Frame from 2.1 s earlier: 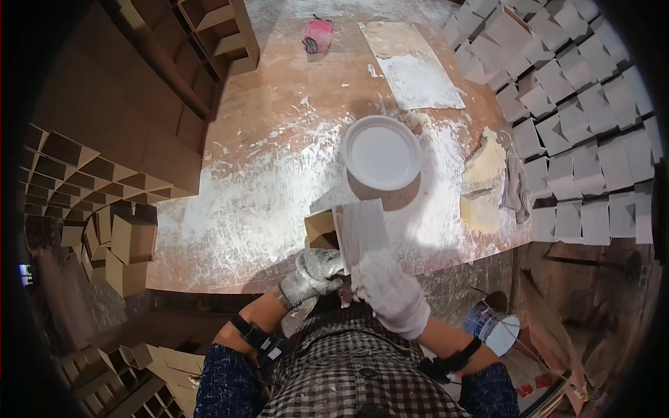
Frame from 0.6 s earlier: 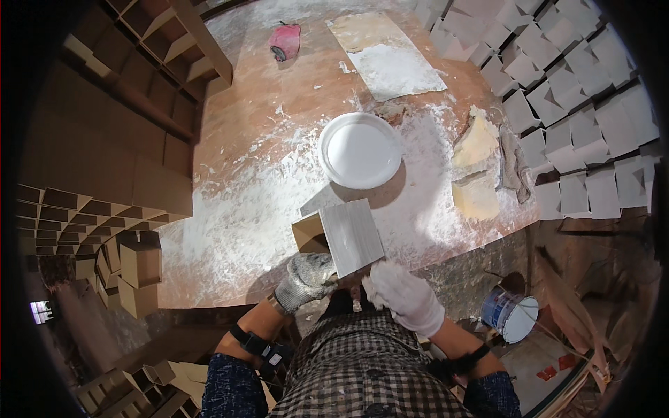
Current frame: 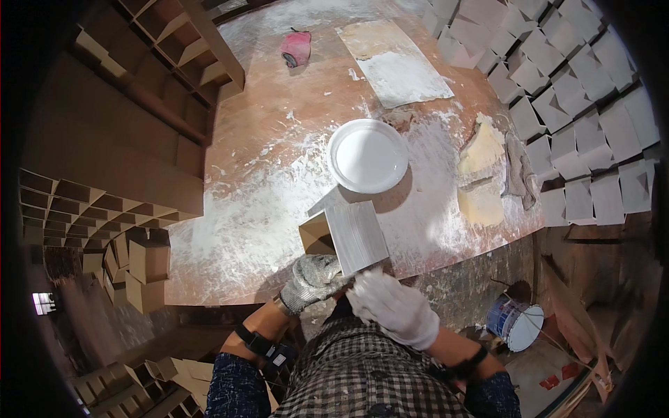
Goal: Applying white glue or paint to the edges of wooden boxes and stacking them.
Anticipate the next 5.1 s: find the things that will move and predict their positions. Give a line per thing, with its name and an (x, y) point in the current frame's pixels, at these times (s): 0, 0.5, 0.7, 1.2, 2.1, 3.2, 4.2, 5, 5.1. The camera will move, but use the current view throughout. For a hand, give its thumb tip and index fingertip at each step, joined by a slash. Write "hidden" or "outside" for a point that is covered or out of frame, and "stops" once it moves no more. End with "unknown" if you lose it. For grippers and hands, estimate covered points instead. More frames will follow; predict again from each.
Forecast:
small open wooden box: (348, 236) (335, 242) (334, 232) (334, 230) (342, 224) (329, 227) (335, 229) (345, 229) (346, 229)
paint-soaked rag: (361, 296) (339, 215) (336, 207) (337, 253) (329, 269) (335, 214) (348, 225) (359, 270) (365, 284)
left hand: (351, 277)/(347, 266) (327, 234)/(335, 217) (300, 222)/(315, 210) (332, 255)/(337, 232) (331, 241)/(336, 235) (341, 240)/(344, 225) (350, 242)/(351, 225) (351, 242)/(351, 228) (348, 247)/(344, 230)
right hand: (370, 303)/(360, 290) (356, 224)/(349, 206) (347, 216)/(343, 200) (343, 246)/(349, 236) (336, 268)/(336, 259) (337, 225)/(328, 210) (356, 235)/(350, 222) (363, 272)/(361, 260) (369, 287)/(366, 271)

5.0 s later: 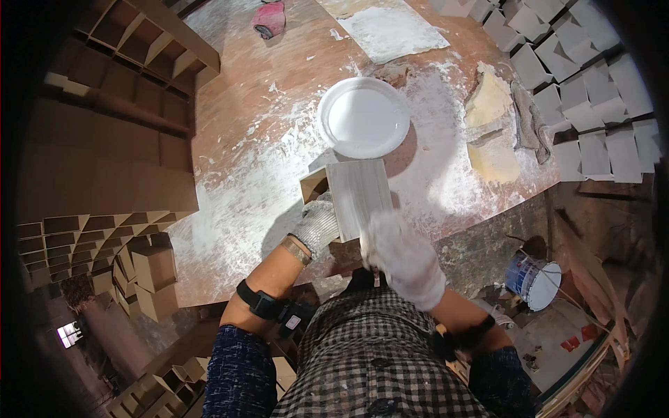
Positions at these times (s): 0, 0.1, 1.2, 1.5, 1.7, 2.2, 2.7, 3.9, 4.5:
small open wooden box: (350, 199) (351, 199) (345, 195) (352, 196) (362, 196) (367, 193) (362, 191) (344, 203) (345, 201)
paint-soaked rag: (371, 246) (379, 262) (373, 232) (404, 226) (362, 168) (406, 253) (398, 258) (391, 184) (377, 109)
left hand: (358, 213)/(357, 197) (356, 218)/(349, 200) (347, 210)/(345, 195) (360, 211)/(353, 191) (369, 200)/(362, 187) (388, 199)/(373, 189) (369, 203)/(362, 190) (334, 207)/(338, 195) (346, 213)/(343, 199)
right hand: (375, 246)/(371, 234) (384, 264)/(378, 247) (380, 237)/(380, 224) (408, 237)/(399, 222) (378, 177)/(365, 161) (419, 252)/(408, 242) (407, 267)/(398, 255) (389, 181)/(379, 170) (378, 121)/(363, 105)

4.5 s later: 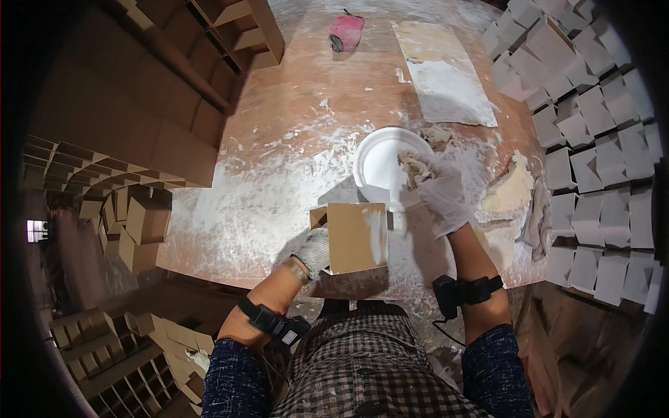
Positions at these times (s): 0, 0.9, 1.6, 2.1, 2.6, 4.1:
small open wooden box: (352, 236) (349, 232) (358, 231) (364, 228) (361, 223) (362, 229)
paint-soaked rag: (415, 169) (361, 222) (336, 285) (339, 277) (330, 242) (376, 299)
left hand: (350, 247)/(352, 233) (353, 239)/(356, 228) (352, 240)/(355, 232) (362, 239)/(369, 228) (361, 239)/(368, 224) (357, 235)/(356, 221)
right hand: (411, 180)/(404, 161) (366, 234)/(369, 214) (344, 286)/(341, 268) (353, 285)/(340, 270) (349, 259)/(334, 245) (387, 298)/(380, 280)

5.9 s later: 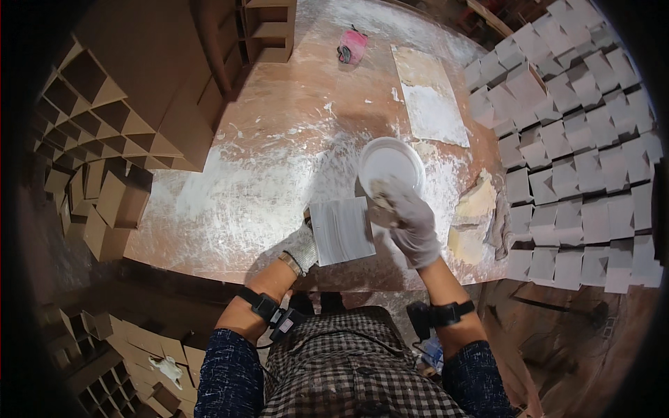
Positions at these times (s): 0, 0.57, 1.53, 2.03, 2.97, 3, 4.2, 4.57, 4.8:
small open wooden box: (341, 231) (340, 228) (325, 243) (313, 243) (331, 260) (331, 261) (329, 252) (323, 251) (335, 250)
paint-soaked rag: (383, 199) (371, 278) (434, 150) (433, 126) stops
yellow rectangular sponge: (467, 241) (467, 241) (467, 241) (467, 241) (438, 237) (423, 243) (348, 331) (345, 255) (359, 323)
left hand: (321, 220)/(333, 217) (332, 233)/(340, 220) (321, 244)/(318, 234) (318, 242)/(314, 233) (317, 248)/(329, 245) (315, 246)/(328, 243) (335, 257)/(337, 244) (329, 256)/(331, 244) (334, 258)/(335, 244)
right hand: (385, 207)/(377, 185) (373, 285)/(368, 270) (438, 154)/(440, 149) (440, 195)/(439, 188) (453, 256)/(458, 235) (444, 261)/(446, 238) (371, 320)/(357, 307) (372, 268)/(374, 241) (378, 329)/(379, 308)

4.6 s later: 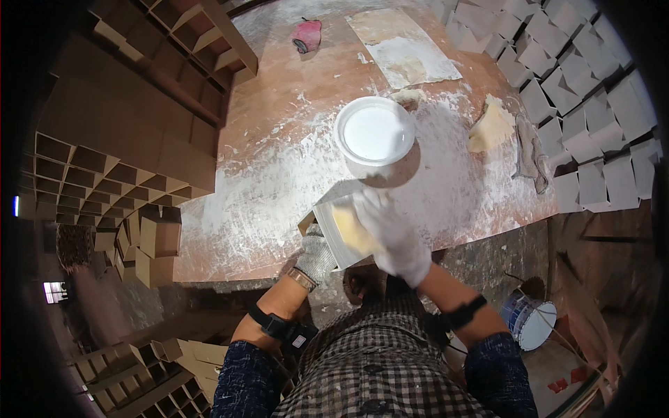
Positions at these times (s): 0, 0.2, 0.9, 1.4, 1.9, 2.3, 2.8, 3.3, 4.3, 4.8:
small open wooden box: (341, 230) (350, 225) (348, 233) (337, 242) (335, 240) (343, 238) (336, 240) (335, 238) (331, 234) (341, 257)
yellow rectangular sponge: (356, 228) (390, 297) (365, 166) (364, 257) (352, 228) (363, 204) (358, 229) (357, 265) (359, 220) (362, 248)
left hand: (346, 233)/(348, 222) (349, 234)/(350, 220) (341, 238)/(336, 224) (345, 247)/(344, 234) (341, 242)/(343, 223) (344, 240)/(345, 222) (342, 236)/(343, 227) (339, 237)/(339, 222) (334, 236)/(334, 222) (328, 239)/(336, 228)
right hand: (375, 233)/(360, 202) (401, 299)/(388, 275) (366, 185)/(364, 153) (375, 264)/(368, 242) (367, 235)/(364, 216) (374, 224)/(372, 200) (375, 239)/(371, 212) (378, 254)/(369, 234) (388, 237)/(384, 207) (387, 257)/(385, 230)

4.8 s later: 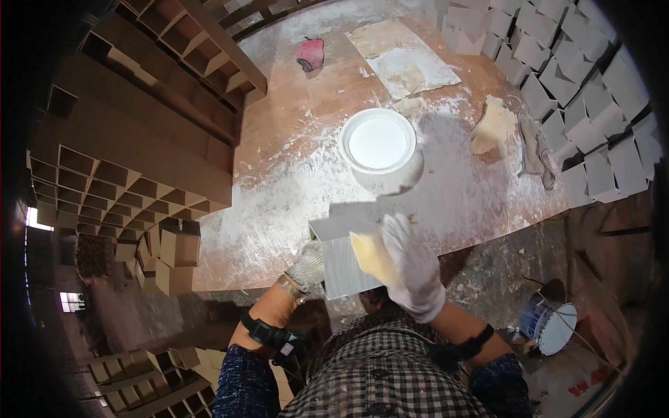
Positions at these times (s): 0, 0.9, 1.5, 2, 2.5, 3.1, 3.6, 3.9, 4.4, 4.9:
small open wooden box: (350, 263) (351, 248) (355, 237) (348, 238) (351, 239) (346, 262) (335, 242) (338, 246) (347, 243) (350, 243)
yellow rectangular sponge: (373, 255) (351, 232) (354, 272) (340, 259) (368, 219) (370, 272) (345, 250) (340, 240) (381, 239) (368, 310)
left hand: (337, 246)/(345, 235) (337, 236)/(354, 232) (365, 248)/(366, 234) (349, 237)/(358, 234) (351, 244)/(352, 232) (340, 245)/(347, 235) (333, 246)/(341, 240) (324, 238)/(339, 233) (348, 251)/(350, 239) (352, 251)/(352, 239)
right hand: (391, 259)/(386, 233) (364, 234)/(357, 216) (362, 269)/(360, 248) (354, 259)/(347, 236) (380, 233)/(379, 207) (390, 270)/(383, 245) (364, 257)/(351, 234) (355, 237)/(344, 218) (394, 245)/(386, 220) (375, 297)/(370, 282)

